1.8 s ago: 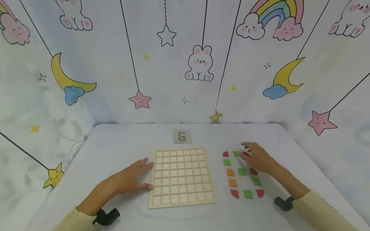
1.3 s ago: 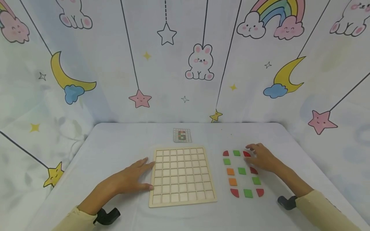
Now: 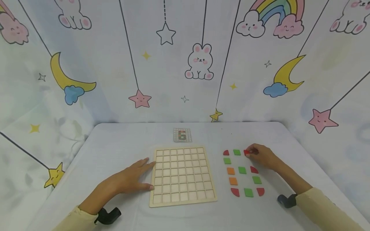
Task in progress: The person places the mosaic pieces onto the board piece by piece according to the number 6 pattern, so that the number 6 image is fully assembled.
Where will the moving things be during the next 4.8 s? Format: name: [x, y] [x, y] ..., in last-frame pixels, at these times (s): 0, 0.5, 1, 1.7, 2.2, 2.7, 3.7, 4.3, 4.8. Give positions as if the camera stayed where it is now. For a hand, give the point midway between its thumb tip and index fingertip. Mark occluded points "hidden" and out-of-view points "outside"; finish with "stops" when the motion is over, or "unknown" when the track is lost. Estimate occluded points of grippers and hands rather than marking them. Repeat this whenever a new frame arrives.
red quarter-circle mosaic piece: [247, 152] [232, 149] [210, 149] [191, 156] [188, 156] stops
right hand: [248, 155] [233, 150] [211, 151] [192, 158] [189, 159] [188, 160] [197, 155] [235, 148] [240, 155]

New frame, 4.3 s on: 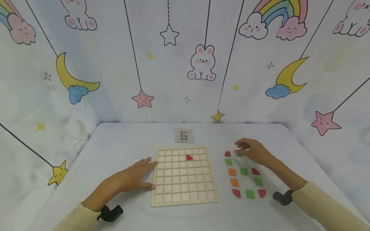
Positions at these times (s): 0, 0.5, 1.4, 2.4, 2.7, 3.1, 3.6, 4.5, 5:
green square mosaic piece: [239, 154] [239, 153] [239, 154] [230, 146] [218, 147] [203, 149] [189, 153] [182, 157] [181, 158]
right hand: [237, 149] [242, 156] [242, 156] [233, 147] [220, 147] [204, 149] [190, 155] [183, 159] [184, 161]

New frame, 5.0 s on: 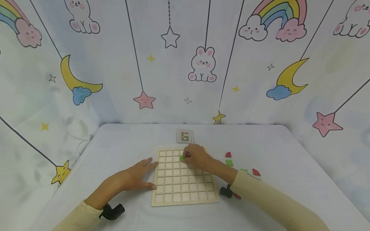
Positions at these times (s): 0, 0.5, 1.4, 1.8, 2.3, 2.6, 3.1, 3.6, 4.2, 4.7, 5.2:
red quarter-circle mosaic piece: [228, 155] [228, 155] [228, 155] [228, 155] [229, 155] [229, 155] [228, 154] [223, 153] [208, 151] [193, 152] [181, 155]
right hand: [184, 161] [184, 161] [224, 150] [230, 155] [231, 156] [231, 156] [230, 155] [224, 153] [210, 152] [194, 154] [181, 156]

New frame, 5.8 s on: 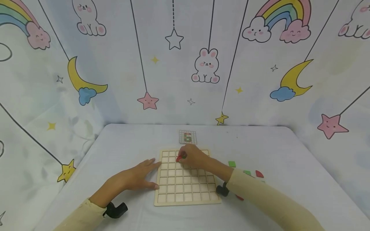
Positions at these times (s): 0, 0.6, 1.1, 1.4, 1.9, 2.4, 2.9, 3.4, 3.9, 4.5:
green square mosaic piece: [232, 164] [232, 164] [232, 164] [232, 164] [232, 164] [233, 164] [232, 164] [230, 162] [213, 157] [191, 158]
right hand: [180, 160] [180, 162] [194, 155] [213, 154] [230, 159] [234, 165] [234, 165] [230, 163] [213, 157] [192, 159]

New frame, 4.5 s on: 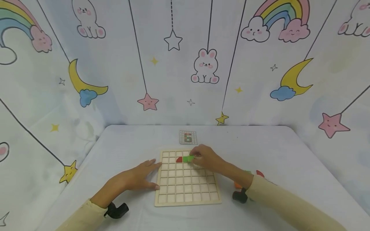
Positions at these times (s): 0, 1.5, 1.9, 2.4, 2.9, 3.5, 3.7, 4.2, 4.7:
green square mosaic piece: [191, 158] [179, 166] stops
right hand: [192, 160] [180, 166] [181, 168] [188, 164] [218, 158] [254, 164] [258, 169] [261, 174] [261, 176]

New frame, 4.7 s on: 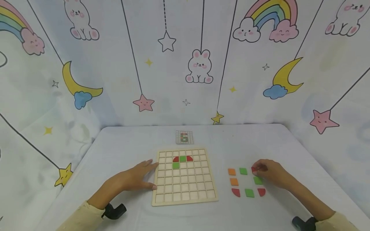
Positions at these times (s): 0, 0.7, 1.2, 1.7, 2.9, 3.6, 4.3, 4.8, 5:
red quarter-circle mosaic piece: [254, 169] [233, 161] [205, 166] [193, 169] [191, 171] stops
right hand: [255, 172] [232, 165] [204, 169] [193, 172] [191, 174] [220, 163] [244, 170] stops

